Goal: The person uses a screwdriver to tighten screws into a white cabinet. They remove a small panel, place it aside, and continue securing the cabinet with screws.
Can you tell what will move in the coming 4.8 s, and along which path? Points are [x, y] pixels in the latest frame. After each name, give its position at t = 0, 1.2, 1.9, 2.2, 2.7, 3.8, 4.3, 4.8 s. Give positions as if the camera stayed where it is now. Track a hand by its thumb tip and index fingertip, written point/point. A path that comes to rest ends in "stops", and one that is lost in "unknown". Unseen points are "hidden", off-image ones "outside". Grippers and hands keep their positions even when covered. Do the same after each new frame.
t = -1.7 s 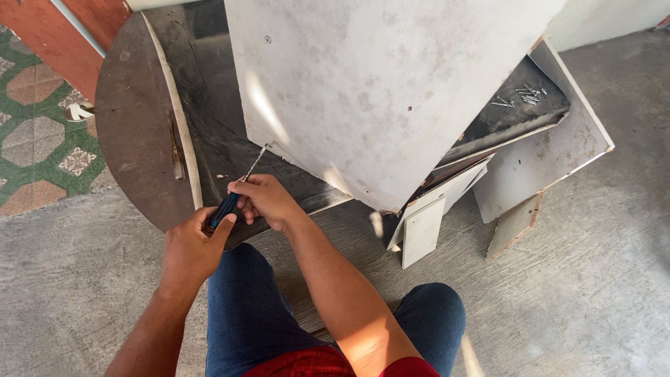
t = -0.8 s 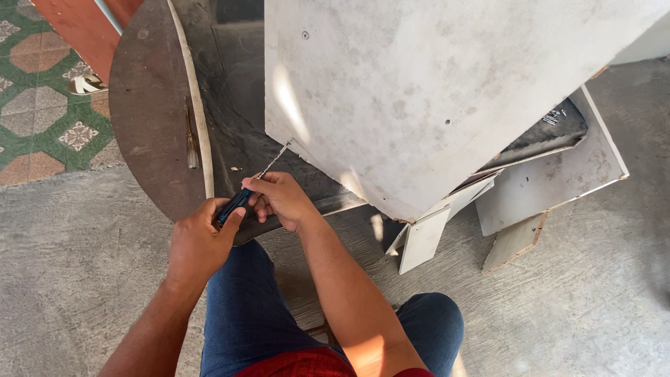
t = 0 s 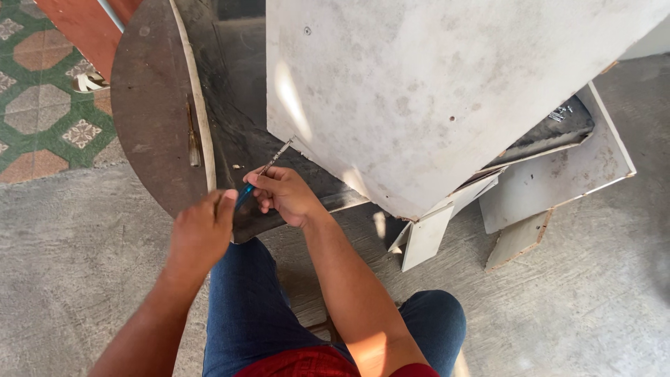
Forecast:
blue-handled screwdriver: [254, 182] [258, 185] [256, 185] [259, 185] [254, 184] [248, 186] [193, 161] [183, 157]
left hand: [233, 196]/[233, 210] [230, 199]/[230, 223] [244, 212]/[229, 222] [233, 190]/[246, 220] [226, 190]/[238, 219] [232, 192]/[236, 222] [198, 183]/[213, 211] [199, 183]/[213, 210]
right hand: [253, 176]/[249, 181] [250, 176]/[253, 181] [252, 173]/[256, 181] [254, 173]/[257, 179] [255, 170]/[261, 178] [260, 166]/[259, 174] [302, 142]/[283, 137] [301, 139]/[291, 143]

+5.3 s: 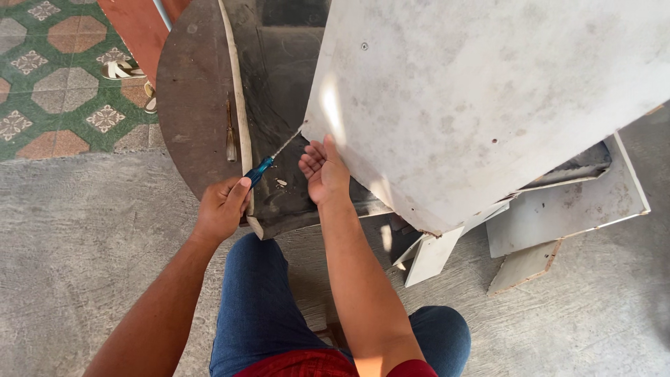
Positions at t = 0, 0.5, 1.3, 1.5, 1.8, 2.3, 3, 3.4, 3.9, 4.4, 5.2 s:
blue-handled screwdriver: [271, 158] [308, 186] stops
left hand: [245, 177]/[246, 203] [280, 190]/[270, 193] [327, 142]/[318, 143] [326, 140]/[318, 145] [324, 135]/[316, 150] [323, 137]/[315, 149] [322, 132]/[318, 152] [319, 134]/[322, 152] [322, 134]/[323, 151] [325, 133]/[319, 151] [323, 128]/[314, 148]
right hand: [328, 140]/[313, 148] [308, 184]/[310, 171] [506, 176]/[508, 171] [500, 152]/[491, 159] [502, 155]/[487, 167] [501, 157]/[485, 175] [501, 157]/[484, 174] [499, 158]/[483, 173] [501, 158]/[485, 171] [499, 156]/[485, 162] [500, 157]/[485, 164]

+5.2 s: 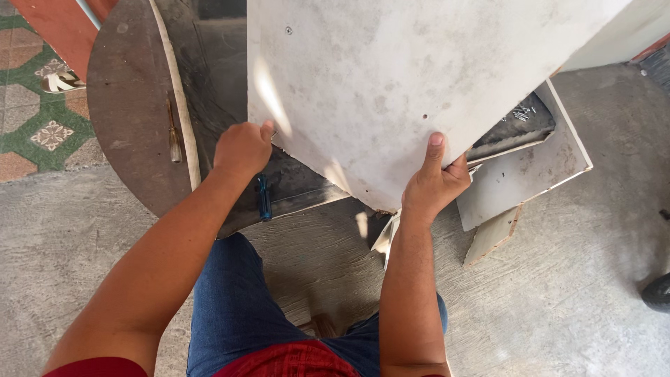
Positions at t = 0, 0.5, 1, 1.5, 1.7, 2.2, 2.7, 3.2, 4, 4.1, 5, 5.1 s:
small silver screw: hidden [273, 131] [273, 135] [271, 137] [270, 136] [270, 135] [272, 136] [272, 136] hidden hidden [337, 215] [345, 215]
left hand: [273, 125]/[267, 146] [274, 130]/[267, 148] [269, 135]/[262, 154] [270, 136]/[268, 152] [268, 135]/[267, 154] [269, 134]/[271, 155] [267, 134]/[270, 154] [269, 136]/[270, 151] [273, 138]/[264, 148] [273, 139]/[264, 148] [337, 219]/[336, 222] [350, 223]/[353, 223]
right hand: [437, 136]/[428, 145] [434, 135]/[430, 135] [435, 136]/[425, 147] [434, 137]/[426, 146] [434, 139]/[428, 141] [435, 139]/[427, 143] [437, 139]/[428, 146] [437, 139]/[428, 147] [434, 138]/[426, 146] [435, 137]/[426, 146] [355, 221]/[357, 214] [352, 229]/[355, 219]

